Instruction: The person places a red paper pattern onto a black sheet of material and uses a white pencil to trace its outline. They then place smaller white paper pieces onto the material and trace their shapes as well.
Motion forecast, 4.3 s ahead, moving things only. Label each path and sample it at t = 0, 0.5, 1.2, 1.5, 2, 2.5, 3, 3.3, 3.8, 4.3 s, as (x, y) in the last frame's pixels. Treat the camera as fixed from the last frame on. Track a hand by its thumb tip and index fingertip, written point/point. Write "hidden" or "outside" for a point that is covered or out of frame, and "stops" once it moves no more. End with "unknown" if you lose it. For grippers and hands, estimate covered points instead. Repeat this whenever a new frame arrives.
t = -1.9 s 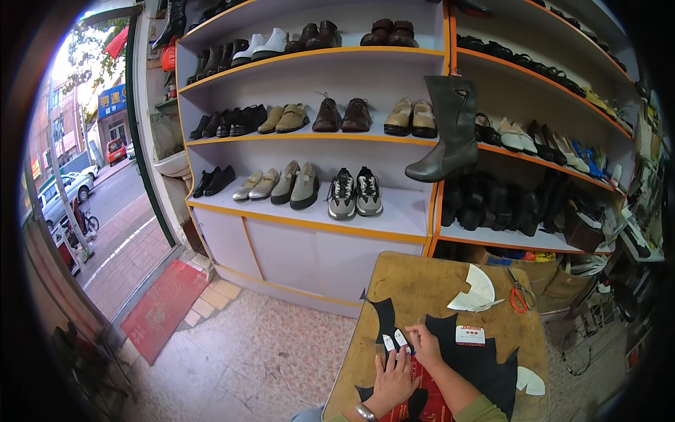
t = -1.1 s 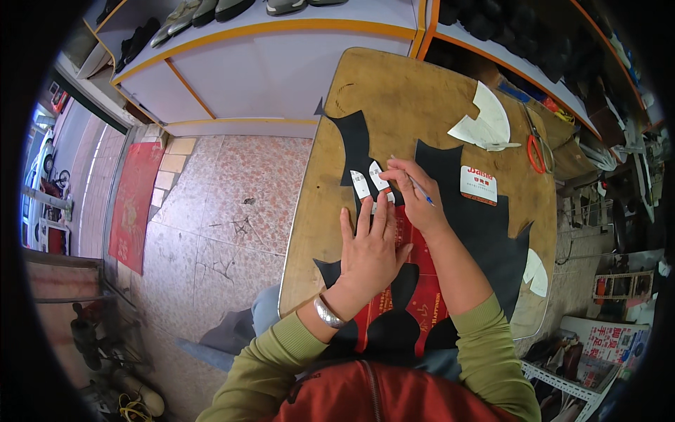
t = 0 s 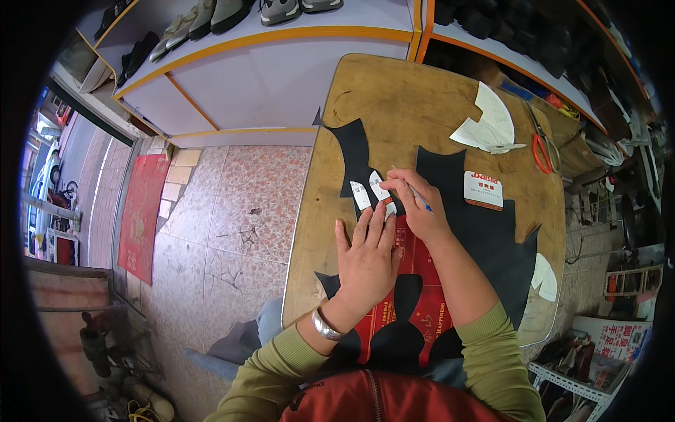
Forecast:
thin pen with blue tip: (415, 191) (413, 192) (410, 196) (392, 165) (411, 125) (393, 160) (385, 168) (382, 168) (391, 176) (393, 181)
small white U-shaped paper pattern: (373, 195) (370, 195) (365, 191) (357, 195) stops
right hand: (397, 180)/(391, 177) (395, 181)/(392, 176) (391, 183)/(389, 173) (366, 167)/(363, 169) (391, 144)/(390, 132) (386, 153)/(377, 155) (373, 162)/(370, 169) (362, 168)/(364, 172) (367, 176)/(371, 182) (370, 182)/(376, 189)

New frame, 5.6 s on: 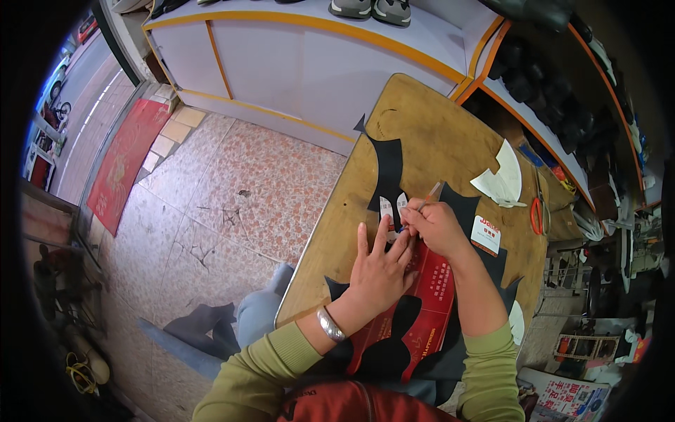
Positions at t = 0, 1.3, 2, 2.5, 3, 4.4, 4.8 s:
thin pen with blue tip: (421, 207) (418, 207) (422, 188) (430, 185) (433, 187) (439, 228) (435, 232)
left hand: (414, 273)/(410, 237) (416, 272)/(407, 246) (415, 273)/(411, 235) (414, 273)/(411, 234) (413, 272)/(410, 233) (409, 267)/(408, 230) (387, 250)/(406, 227)
right hand: (402, 209)/(405, 218) (402, 205)/(408, 212) (402, 186)/(408, 197) (411, 178)/(410, 191) (413, 179)/(410, 194) (422, 221)/(423, 230) (418, 226)/(421, 235)

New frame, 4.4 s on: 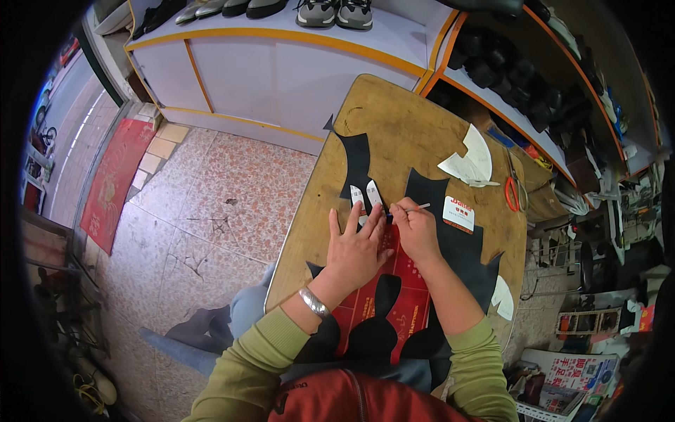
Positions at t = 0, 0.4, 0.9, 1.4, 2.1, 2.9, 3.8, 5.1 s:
thin pen with blue tip: (409, 210) (406, 213) (400, 215) (397, 211) (392, 211) (401, 215) (379, 190) (366, 170)
left hand: (387, 250)/(381, 215) (364, 235)/(380, 213) (361, 227)/(374, 220) (360, 221)/(373, 217) (357, 211)/(369, 206) (356, 208)/(379, 199) (409, 267)/(389, 221) (409, 271)/(392, 216)
right hand: (392, 205)/(395, 214) (389, 209)/(393, 218) (380, 213)/(384, 221) (378, 211)/(380, 215) (372, 210)/(373, 217) (378, 208)/(371, 213) (361, 198)/(363, 201) (350, 177)/(356, 181)

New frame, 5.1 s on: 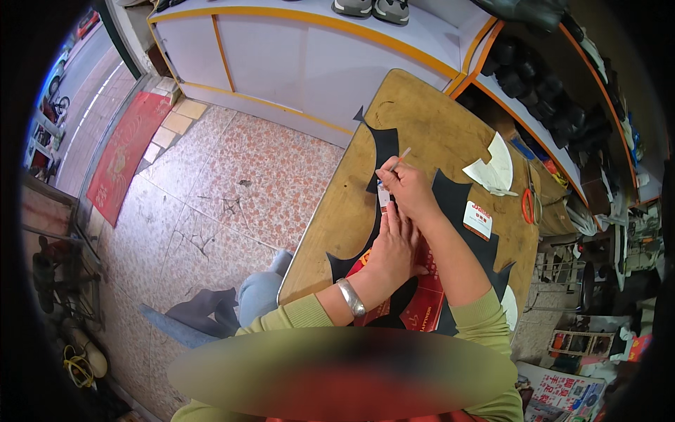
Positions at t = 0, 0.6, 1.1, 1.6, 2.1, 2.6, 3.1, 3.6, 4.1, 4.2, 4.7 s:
thin pen with blue tip: (394, 166) (399, 166) (403, 168) (411, 181) (410, 184) (409, 186) (429, 186) (429, 182) (416, 173) (421, 172) (425, 184)
left hand: (425, 271)/(414, 214) (425, 270)/(413, 215) (425, 269)/(413, 217) (423, 269)/(412, 218) (423, 268)/(412, 221) (422, 268)/(409, 222) (418, 264)/(409, 215) (412, 253)/(402, 217) (405, 243)/(405, 216) (404, 241)/(405, 218) (394, 226)/(403, 218)
right hand: (378, 171)/(383, 176) (381, 169)/(384, 175) (385, 168)/(387, 176) (393, 181)/(391, 184) (391, 180)/(392, 185) (389, 187)/(391, 194) (412, 180)/(410, 187) (411, 176)/(409, 183) (401, 172)/(404, 180) (406, 169)/(405, 178) (407, 181)/(408, 191)

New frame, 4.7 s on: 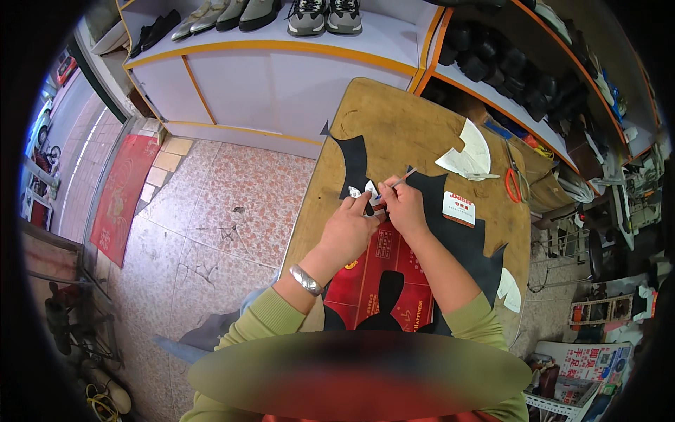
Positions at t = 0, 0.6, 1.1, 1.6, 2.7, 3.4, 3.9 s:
thin pen with blue tip: (397, 183) (405, 194) (393, 195) (391, 202) (383, 193) (408, 202) (402, 204)
left hand: (373, 228)/(382, 218) (362, 219)/(371, 207) (360, 213)/(374, 204) (356, 205)/(369, 200) (351, 196)/(365, 196) (367, 208)/(373, 193) (370, 210)/(373, 193)
right hand: (379, 183)/(382, 192) (388, 191)/(389, 201) (379, 195)/(384, 199) (368, 201)/(370, 206) (367, 190)/(366, 198) (388, 201)/(392, 209) (382, 205)/(385, 212)

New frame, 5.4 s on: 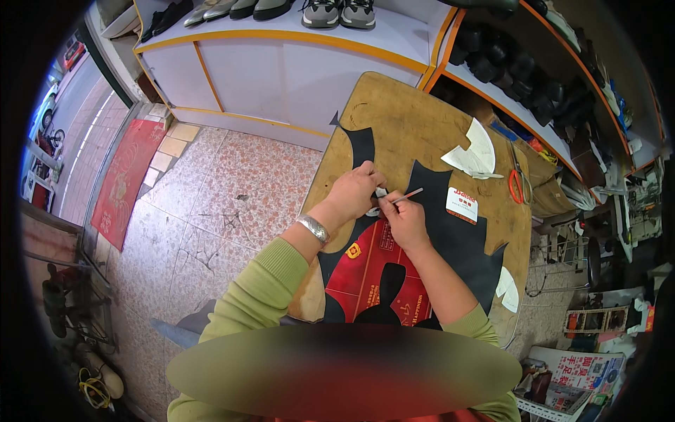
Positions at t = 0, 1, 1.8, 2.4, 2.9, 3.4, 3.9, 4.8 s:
thin pen with blue tip: (401, 198) (414, 198) (408, 288) (412, 287) (415, 289) (438, 304) (441, 308) (404, 296)
small white U-shaped paper pattern: (376, 203) (376, 203) (364, 188) (372, 197) (363, 180) (402, 307) (475, 286) (475, 286)
left hand: (370, 199)/(381, 185) (375, 202)/(381, 186) (355, 189)/(347, 168) (360, 201)/(348, 179) (342, 181)/(334, 180) (382, 316)/(376, 309) (323, 255)/(320, 242) (358, 286)/(361, 257)
right hand: (379, 199)/(381, 204) (396, 196)/(387, 199) (385, 294)/(413, 265) (386, 292)/(414, 266) (389, 290)/(416, 266) (427, 303)/(437, 292) (421, 303)/(447, 283) (384, 300)/(401, 276)

